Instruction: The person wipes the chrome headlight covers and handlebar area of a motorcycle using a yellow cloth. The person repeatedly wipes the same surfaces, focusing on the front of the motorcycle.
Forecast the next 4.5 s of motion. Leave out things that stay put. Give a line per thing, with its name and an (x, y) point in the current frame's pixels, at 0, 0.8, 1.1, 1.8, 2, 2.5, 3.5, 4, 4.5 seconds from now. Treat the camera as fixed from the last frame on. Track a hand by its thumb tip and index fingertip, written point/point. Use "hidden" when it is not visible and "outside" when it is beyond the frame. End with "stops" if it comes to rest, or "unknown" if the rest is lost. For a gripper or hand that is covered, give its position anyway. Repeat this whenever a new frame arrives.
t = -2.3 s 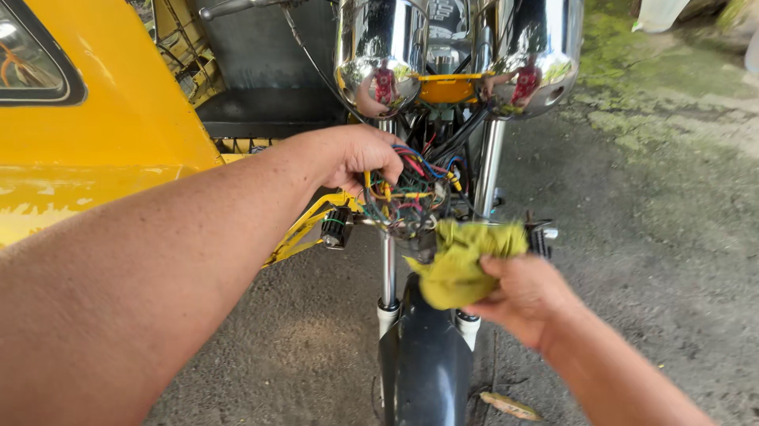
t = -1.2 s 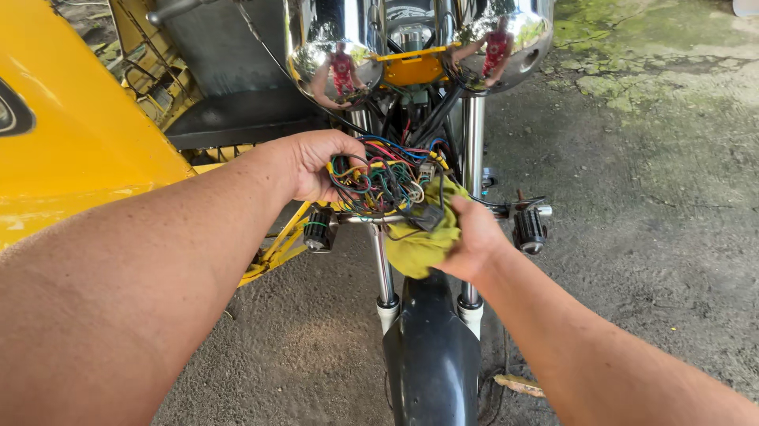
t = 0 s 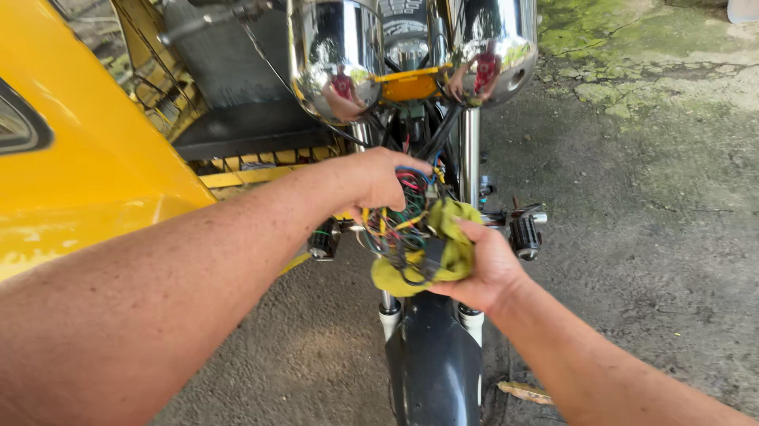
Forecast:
yellow cloth: (436, 251) (486, 192) (471, 201) (372, 209) (315, 203) (324, 213) (353, 202) (351, 205) (348, 210)
bundle of multicolored wires: (401, 213) (397, 224) (406, 231) (427, 266) (413, 251) (426, 243) stops
left hand: (397, 209)/(428, 174) (391, 196)/(419, 181) (403, 203)/(424, 180) (339, 179)/(356, 171) (298, 179)/(305, 172) (325, 176)/(317, 160) (341, 154)/(326, 157) (340, 116)/(361, 132) (340, 118)/(360, 129)
right hand: (451, 216)/(426, 212) (481, 168)/(483, 154) (462, 182)/(464, 161) (368, 139)/(359, 131) (380, 209)/(379, 206) (399, 218)/(405, 221) (400, 227)/(401, 224) stops

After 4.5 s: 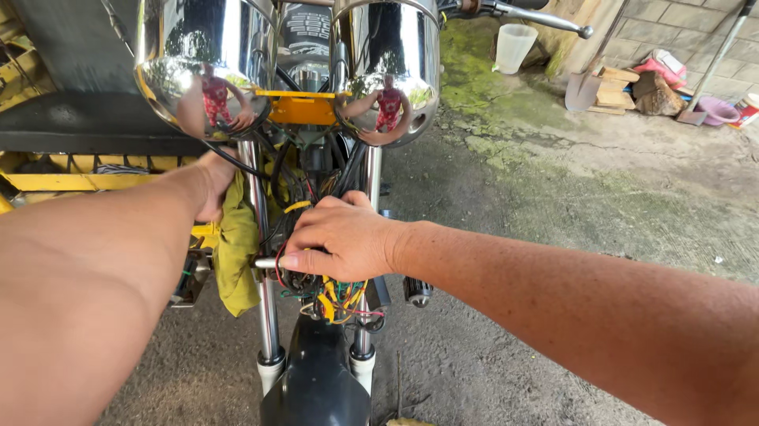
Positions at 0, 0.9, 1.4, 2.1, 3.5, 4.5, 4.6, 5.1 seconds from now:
yellow cloth: (237, 237) (255, 224) (253, 223) (250, 241) (213, 163) (251, 168) (259, 151) (258, 174)
left hand: (239, 130)/(262, 147) (259, 193)/(249, 183) (265, 164)/(243, 148) (266, 211)/(238, 181) (202, 133)/(197, 118) (273, 174)/(259, 157) (289, 170)/(277, 152) (273, 189)/(264, 181)

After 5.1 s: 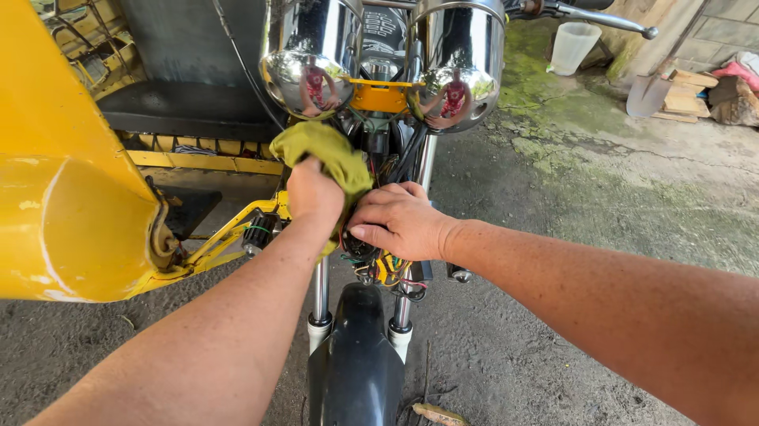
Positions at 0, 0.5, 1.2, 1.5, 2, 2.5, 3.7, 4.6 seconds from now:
yellow cloth: (325, 154) (324, 176) (349, 271) (358, 290) (361, 185) (353, 254) (360, 237) (360, 225)
bundle of multicolored wires: (382, 264) (381, 260) (364, 262) (354, 267) (355, 280) (368, 263) stops
left hand: (337, 168)/(329, 161) (337, 205)/(335, 202) (350, 269)/(351, 247) (343, 238)/(350, 224) (369, 218)/(375, 196) (373, 218)/(368, 212) (375, 126)/(376, 136) (379, 118)/(376, 130)
right hand: (360, 235)/(355, 231) (367, 240)/(358, 229) (367, 233)/(358, 225) (364, 227)/(356, 212) (380, 243)/(377, 220) (400, 186)/(394, 178) (387, 116)/(397, 111) (412, 115)/(414, 105)

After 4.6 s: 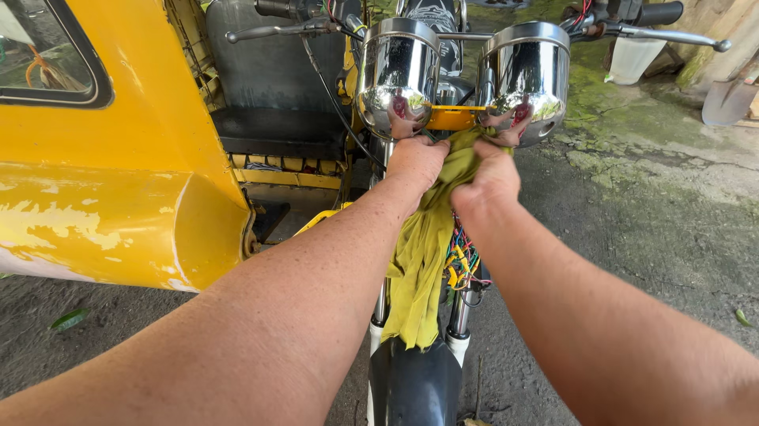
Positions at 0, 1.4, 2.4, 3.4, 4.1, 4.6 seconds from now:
yellow cloth: (427, 237) (404, 240) (409, 232) (437, 232) (460, 250) (473, 256)
bundle of multicolored wires: (464, 260) (464, 260) (464, 260) hidden (427, 236) (433, 242)
left hand: (447, 143)/(442, 152) (377, 185)/(388, 185) (409, 155)/(401, 158) (400, 142)/(409, 132) (446, 255)/(423, 216) (448, 260)/(419, 219)
right hand: (476, 139)/(477, 130) (466, 158)/(462, 159) (445, 140)/(451, 142) (421, 251)/(414, 228) (452, 215)/(461, 194) (473, 228)/(469, 208)

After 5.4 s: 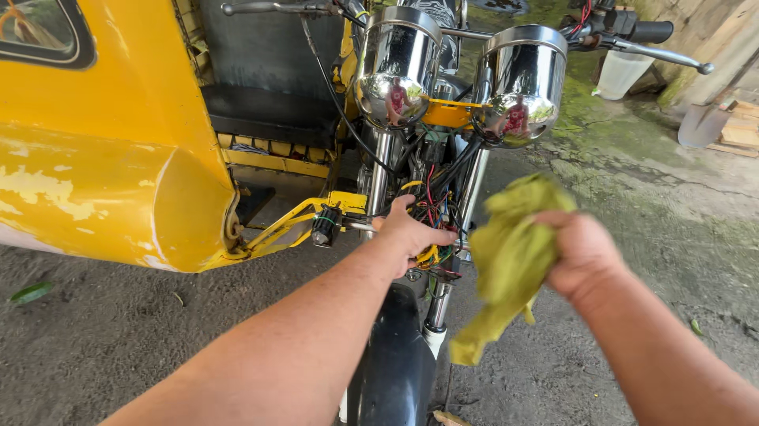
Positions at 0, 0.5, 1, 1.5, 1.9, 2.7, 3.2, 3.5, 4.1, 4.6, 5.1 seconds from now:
yellow cloth: (512, 258) (484, 295) (456, 287) (428, 284) (452, 300) (401, 306) (386, 294) (396, 280) (394, 295) (386, 293) (394, 292)
bundle of multicolored wires: (432, 237) (419, 213) (413, 195) (413, 184) (412, 190) (418, 199) stops
left hand: (451, 242)/(410, 199) (421, 186)/(414, 196) (414, 167)/(408, 177) (417, 150)/(410, 159) (414, 153)/(410, 161) (415, 161)/(411, 173) stops
right hand: (535, 218)/(524, 202) (481, 251)/(477, 245) (453, 267)/(456, 243) (430, 266)/(427, 248) (433, 256)/(428, 243) (411, 275)/(405, 273) (425, 270)/(414, 261) (430, 273)/(416, 257) (430, 262)/(422, 262) (409, 254)/(411, 255) (434, 267)/(415, 264)

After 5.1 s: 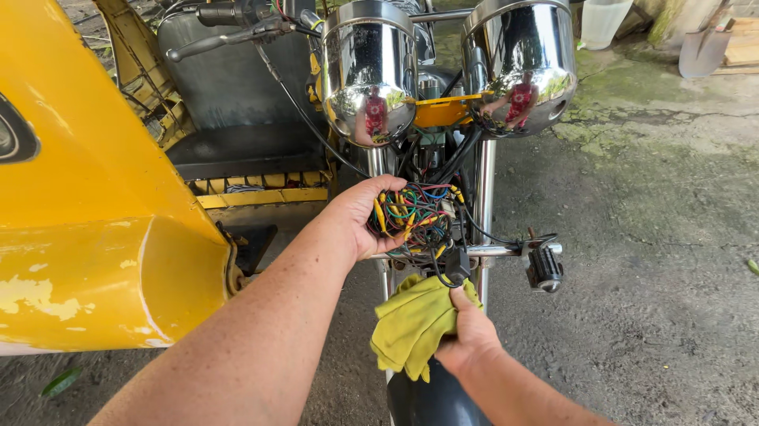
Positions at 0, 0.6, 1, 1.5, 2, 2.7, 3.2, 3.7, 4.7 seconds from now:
yellow cloth: (415, 323) (414, 329) (419, 338) (425, 340) (407, 321) (403, 325) (454, 315) (462, 325) (482, 240)
left hand: (402, 180)/(404, 193) (402, 180)/(403, 194) (401, 179)/(401, 194) (400, 186)/(401, 198) (401, 183)/(399, 197) (401, 184)/(402, 197) (405, 189)/(407, 200) (408, 194)/(410, 203) (411, 212)/(402, 204)
right hand: (453, 286)/(431, 284) (427, 281)/(429, 287) (441, 281)/(432, 288) (432, 283)/(431, 290) (436, 273)/(422, 277) (433, 289)/(426, 289) (463, 279)/(463, 281) (464, 291)/(469, 298) (475, 191)/(473, 193)

